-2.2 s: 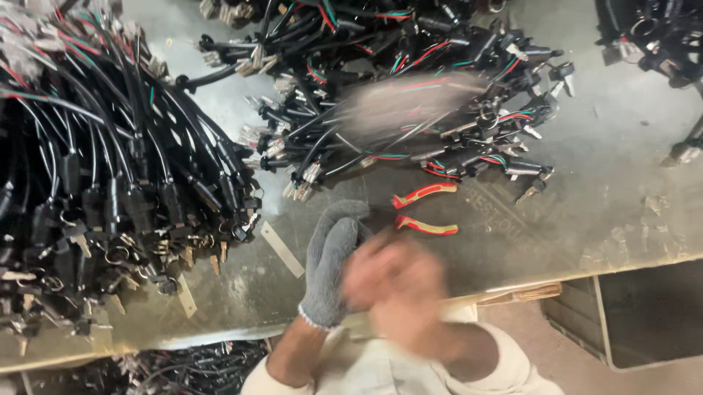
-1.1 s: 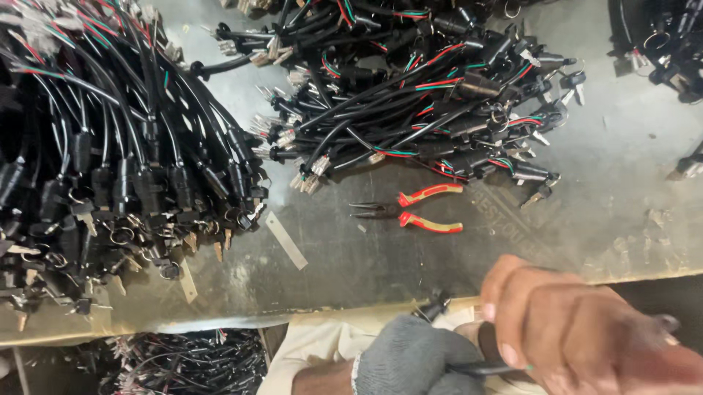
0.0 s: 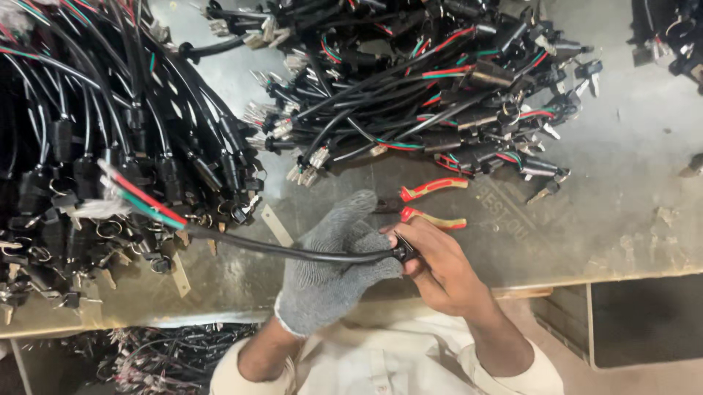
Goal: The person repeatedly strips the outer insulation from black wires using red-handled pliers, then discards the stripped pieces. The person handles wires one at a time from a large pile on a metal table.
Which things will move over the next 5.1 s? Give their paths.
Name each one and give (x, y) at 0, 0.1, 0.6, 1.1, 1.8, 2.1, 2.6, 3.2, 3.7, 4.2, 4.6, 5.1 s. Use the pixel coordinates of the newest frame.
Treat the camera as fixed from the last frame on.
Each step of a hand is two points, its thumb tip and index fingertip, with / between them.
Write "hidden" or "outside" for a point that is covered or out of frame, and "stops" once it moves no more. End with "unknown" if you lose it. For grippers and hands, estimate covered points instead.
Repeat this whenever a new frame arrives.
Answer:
red-handled long-nose pliers: (413, 205) (413, 205) (413, 205) (413, 205) (427, 213) (417, 241) (401, 241) (410, 253) (415, 263) (407, 218) (422, 207) (422, 207)
black key-switch cable: (302, 255) (310, 242) (330, 224) (299, 232) (397, 154) (441, 193) (412, 184) (430, 179) (449, 200) (247, 198) (154, 101) hidden
black key-switch cable: (435, 75) (435, 75) (435, 75) (435, 75) (435, 75) (435, 75) (435, 75) (435, 75) (435, 75) (435, 75) (449, 62) (355, 224)
left hand: (388, 267)/(368, 208) (381, 260)/(375, 213) (401, 287)/(405, 244) (395, 284)/(397, 277) (362, 259)/(373, 237) (366, 280)/(372, 223) (385, 280)/(359, 215) (356, 275)/(369, 233) (393, 308)/(402, 241) (291, 235)/(248, 200) (351, 234)/(308, 181) (408, 269)/(412, 237)
right hand: (402, 259)/(392, 231) (404, 263)/(400, 234) (398, 266)/(394, 267) (388, 280)/(374, 265) (416, 234)/(431, 203) (412, 250)/(406, 227) (401, 246)/(406, 228) (409, 260)/(413, 243) (378, 257)/(401, 239) (385, 241)/(408, 188) (450, 71)/(478, 40) (441, 369)/(422, 237)

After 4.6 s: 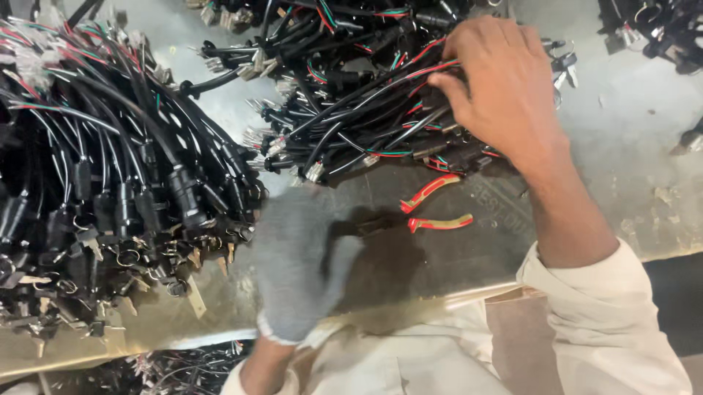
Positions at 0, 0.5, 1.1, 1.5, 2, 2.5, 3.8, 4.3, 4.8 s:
black key-switch cable: (423, 72) (352, 231) (341, 369) (376, 268) (379, 263) (462, 318) (314, 264) (334, 229) (357, 220)
left hand: (351, 242)/(304, 195) (408, 270)/(410, 239) (393, 243)/(402, 215) (301, 269)/(345, 261) (380, 276)/(384, 251) (477, 329)/(492, 310) (376, 270)/(346, 235) (396, 264)/(360, 206) (396, 257)/(375, 225)
right hand: (429, 80)/(449, 49) (440, 360)/(414, 238) (382, 370)/(354, 350) (381, 285)/(385, 268) (394, 291)/(386, 256) (487, 341)/(425, 310) (402, 260)/(400, 222) (405, 261)/(402, 234) (407, 256)/(398, 249)

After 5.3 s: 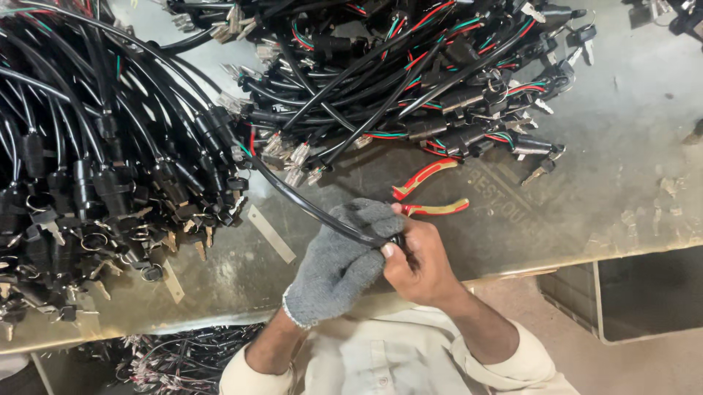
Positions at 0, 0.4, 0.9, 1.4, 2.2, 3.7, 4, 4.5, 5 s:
red-handled long-nose pliers: (409, 199) (409, 199) (409, 199) (473, 223) (402, 236) (406, 246) (391, 203) stops
black key-switch cable: (327, 219) (335, 253) (318, 157) (434, 174) (423, 174) (427, 180) (142, 185) (57, 121) (57, 121)
black key-switch cable: hidden hidden hidden hidden hidden hidden hidden (532, 26) (518, 210)
left hand: (380, 259)/(390, 227) (388, 292)/(389, 271) (340, 236)/(349, 198) (386, 275)/(396, 245) (359, 256)/(353, 200) (370, 287)/(369, 224) (160, 259)/(100, 205) (356, 229)/(334, 183) (378, 226)/(386, 192)
right hand: (392, 251)/(377, 233) (396, 286)/(379, 261) (379, 285)/(399, 199) (414, 257)/(403, 233) (398, 227)/(404, 210) (384, 248)/(395, 225) (381, 229)/(398, 167) outside (491, 250)/(447, 261)

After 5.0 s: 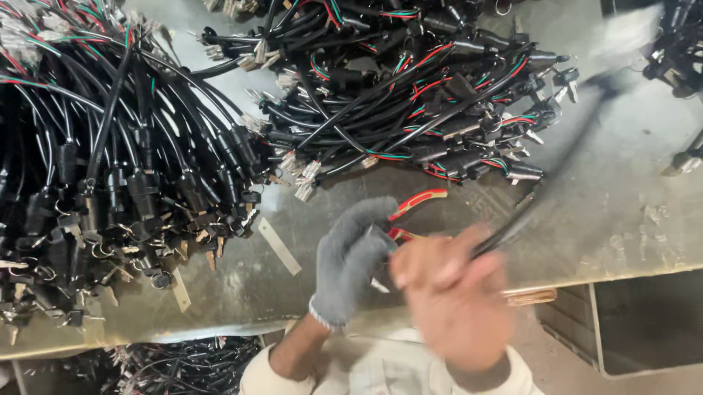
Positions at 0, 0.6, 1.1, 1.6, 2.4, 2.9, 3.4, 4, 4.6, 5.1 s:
black key-switch cable: (511, 228) (364, 252) (304, 220) (501, 363) (327, 253) (323, 239) (337, 249) (332, 256) (330, 301) (309, 330)
left hand: (381, 242)/(389, 212) (333, 238)/(360, 220) (334, 259)/(358, 238) (484, 373)/(465, 342) (374, 257)/(370, 244) (371, 252)/(374, 237) (394, 269)/(375, 224) (395, 272)/(372, 219) (397, 283)/(402, 243) (358, 325)/(367, 305)
right hand: (487, 265)/(447, 275) (387, 276)/(389, 259) (404, 263)/(412, 231) (606, 334)/(624, 353) (405, 251)/(408, 233) (400, 273)/(410, 236) (411, 276)/(410, 248) (404, 276)/(404, 249) (404, 282)/(396, 282) (369, 321)/(360, 306)

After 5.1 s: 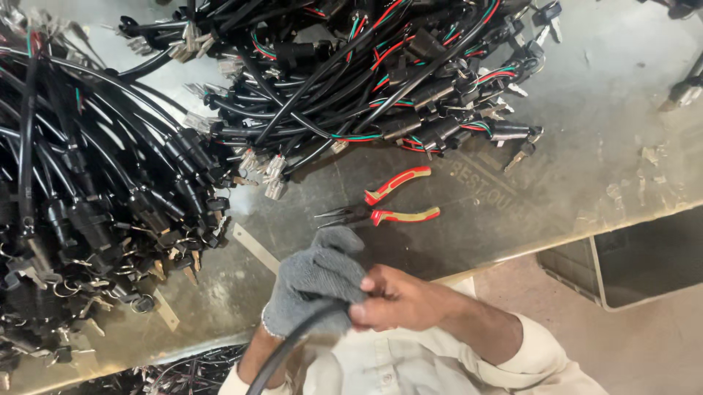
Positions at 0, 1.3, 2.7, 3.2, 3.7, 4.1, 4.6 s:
black key-switch cable: (302, 327) (454, 175) (436, 225) (425, 213) stops
left hand: (348, 318)/(356, 295) (367, 272)/(354, 208) (378, 269)/(368, 224) (375, 276)/(363, 228) (375, 272)/(367, 227) (378, 270)/(361, 224) (370, 274)/(362, 234)
right hand: (364, 306)/(354, 290) (406, 233)/(383, 229) (405, 240)/(394, 232) (396, 239)/(388, 238) (397, 236)/(388, 237) (387, 245)/(373, 224) (384, 249)/(371, 247)

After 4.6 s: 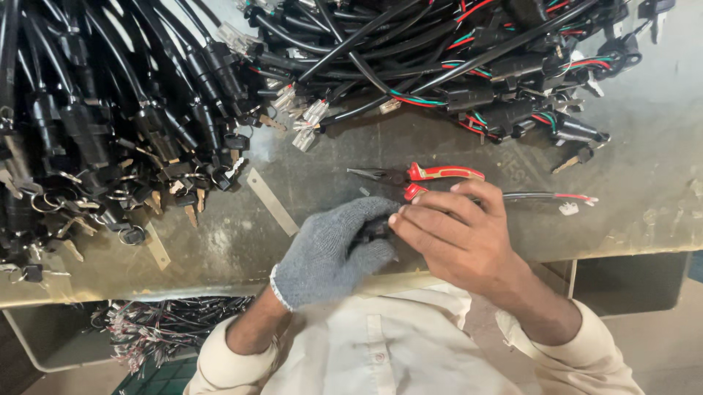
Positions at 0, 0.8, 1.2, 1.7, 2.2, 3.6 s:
red-handled long-nose pliers: (413, 179) (413, 179) (413, 179) (413, 179) (463, 229) (425, 231)
black key-switch cable: (461, 204) (443, 362) (435, 278) (410, 157) (473, 197) (468, 177)
left hand: (387, 250)/(385, 206) (403, 334)/(415, 293) (373, 323)/(370, 294) (376, 234)/(356, 191) (408, 289)/(395, 201) (375, 243)/(385, 201)
right hand: (407, 227)/(396, 222) (472, 338)/(476, 321) (483, 276)/(548, 282) (404, 198)/(446, 155) (412, 220)/(425, 206) (429, 235)/(434, 217)

